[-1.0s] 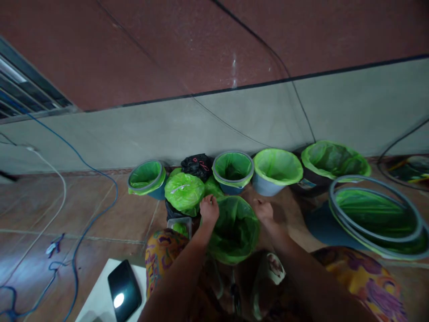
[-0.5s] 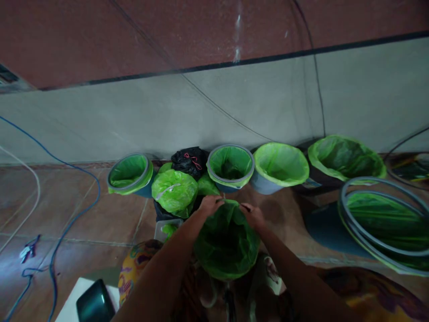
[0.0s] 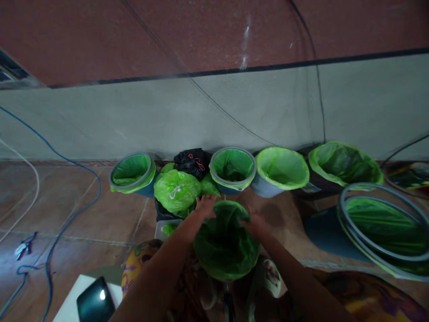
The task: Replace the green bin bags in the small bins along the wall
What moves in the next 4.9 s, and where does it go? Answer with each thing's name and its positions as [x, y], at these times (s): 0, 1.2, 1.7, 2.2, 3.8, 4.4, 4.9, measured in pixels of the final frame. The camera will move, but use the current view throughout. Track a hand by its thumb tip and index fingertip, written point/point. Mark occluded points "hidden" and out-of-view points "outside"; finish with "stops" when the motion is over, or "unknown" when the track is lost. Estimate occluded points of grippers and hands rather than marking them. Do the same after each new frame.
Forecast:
small bin lined with a green bag: [227, 240] [234, 226] [238, 227] [240, 227] [238, 231] [240, 231] [242, 233]
left hand: [217, 214]/[217, 197] [214, 203]/[206, 190] [212, 208]/[210, 205] [218, 208]/[208, 199] [219, 198]/[219, 197] [214, 204]/[216, 200] [222, 204]/[223, 200]
right hand: [242, 217]/[247, 207] [259, 219]/[260, 221] [239, 211]/[239, 200] [233, 217]/[234, 217] [229, 192]/[230, 192] [236, 193]/[232, 190] [233, 201]/[227, 198]

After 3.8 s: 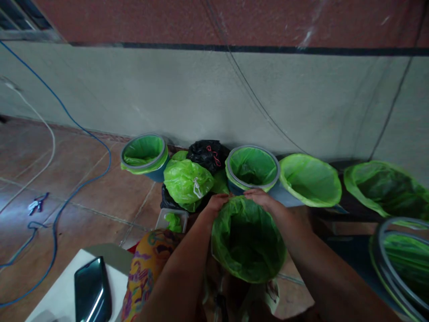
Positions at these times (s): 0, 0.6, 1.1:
right hand: [244, 194]/[244, 194] [251, 197]/[247, 193] [246, 205]/[240, 200]

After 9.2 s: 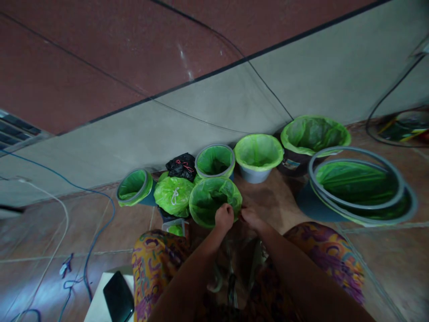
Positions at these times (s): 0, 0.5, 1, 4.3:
left hand: [230, 209]/[233, 210] [231, 210]/[233, 211] [227, 210]/[227, 204] [245, 208]/[240, 204]
right hand: [236, 210]/[237, 211] [238, 210]/[240, 212] [246, 205]/[245, 203] [250, 207]/[248, 210]

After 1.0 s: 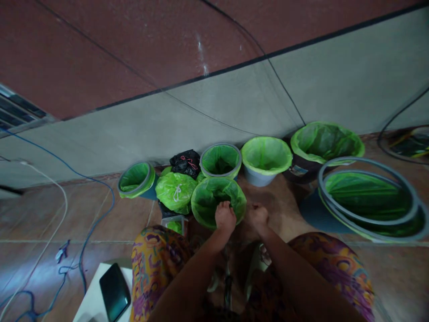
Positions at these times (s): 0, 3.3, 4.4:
left hand: [231, 211]/[230, 206] [249, 211]/[245, 206] [249, 201]/[245, 201]

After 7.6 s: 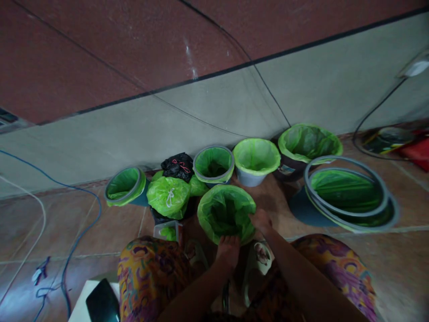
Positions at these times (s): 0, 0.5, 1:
grey plastic bin rim ring: [346, 186] [346, 186] [343, 163]
left hand: [236, 247]/[238, 241] [230, 244]/[234, 230] [230, 225]/[225, 212]
right hand: [250, 215]/[252, 218] [331, 195]/[326, 189] [325, 190]/[319, 189]

